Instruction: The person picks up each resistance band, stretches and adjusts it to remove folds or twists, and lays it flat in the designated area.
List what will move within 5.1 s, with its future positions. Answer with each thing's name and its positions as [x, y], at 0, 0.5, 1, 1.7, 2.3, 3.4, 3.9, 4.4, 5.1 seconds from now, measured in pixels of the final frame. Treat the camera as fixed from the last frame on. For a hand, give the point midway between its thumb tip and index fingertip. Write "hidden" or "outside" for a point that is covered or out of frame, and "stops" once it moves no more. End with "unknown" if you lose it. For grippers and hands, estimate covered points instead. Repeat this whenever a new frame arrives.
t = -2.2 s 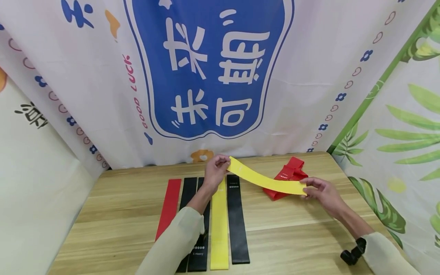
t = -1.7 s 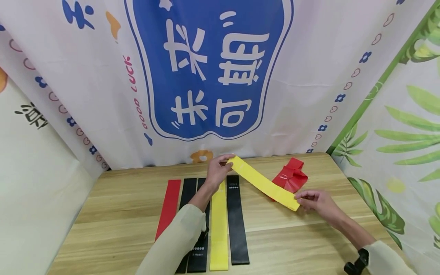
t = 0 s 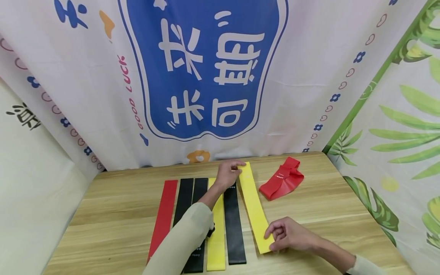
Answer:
left hand: [238, 167] [237, 171] [237, 173] [235, 176] [244, 172] [268, 184] [270, 187] [264, 183] [265, 187]
right hand: [261, 242] [256, 245] [254, 247] [254, 248] [265, 222] [291, 181] [292, 177] [295, 177] [304, 179]

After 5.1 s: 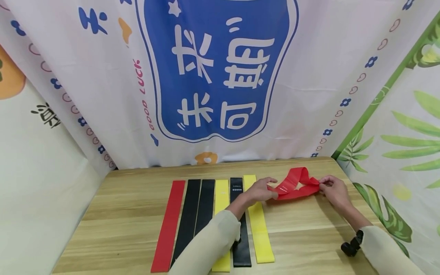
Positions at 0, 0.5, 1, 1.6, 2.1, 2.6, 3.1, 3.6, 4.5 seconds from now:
red resistance band: [294, 187] [295, 190] [294, 191] [295, 196] [296, 198] [294, 199] [295, 199] [296, 199] [299, 197]
right hand: [312, 184] [312, 185] [312, 187] [315, 190] [317, 192] [317, 193] [319, 194] [320, 193] [322, 190]

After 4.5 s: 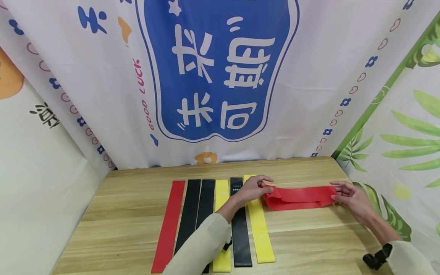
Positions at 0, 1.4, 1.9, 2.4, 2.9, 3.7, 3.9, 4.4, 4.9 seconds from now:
red resistance band: [300, 197] [300, 197] [301, 199] [296, 199] [291, 199] [287, 197] stops
left hand: [267, 185] [269, 194] [269, 193] [263, 188] [258, 186] [251, 182] [249, 182] [247, 178] [245, 176]
right hand: [322, 190] [323, 191] [323, 195] [319, 200] [318, 204] [314, 203] [315, 202] [317, 203] [317, 205]

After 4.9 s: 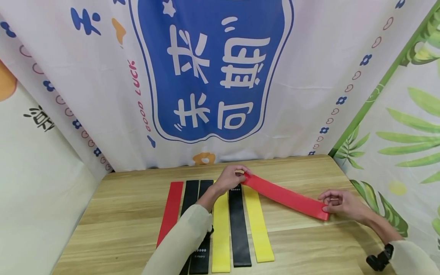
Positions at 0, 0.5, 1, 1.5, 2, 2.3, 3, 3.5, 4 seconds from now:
red resistance band: [284, 197] [284, 199] [284, 201] [282, 203] [279, 208] [277, 209] [276, 213] stops
left hand: [243, 176] [245, 173] [247, 170] [251, 168] [254, 169] [255, 172] [256, 175] stops
right hand: [315, 204] [314, 207] [311, 215] [304, 227] [294, 236] [288, 237] [282, 240] [281, 242] [280, 244]

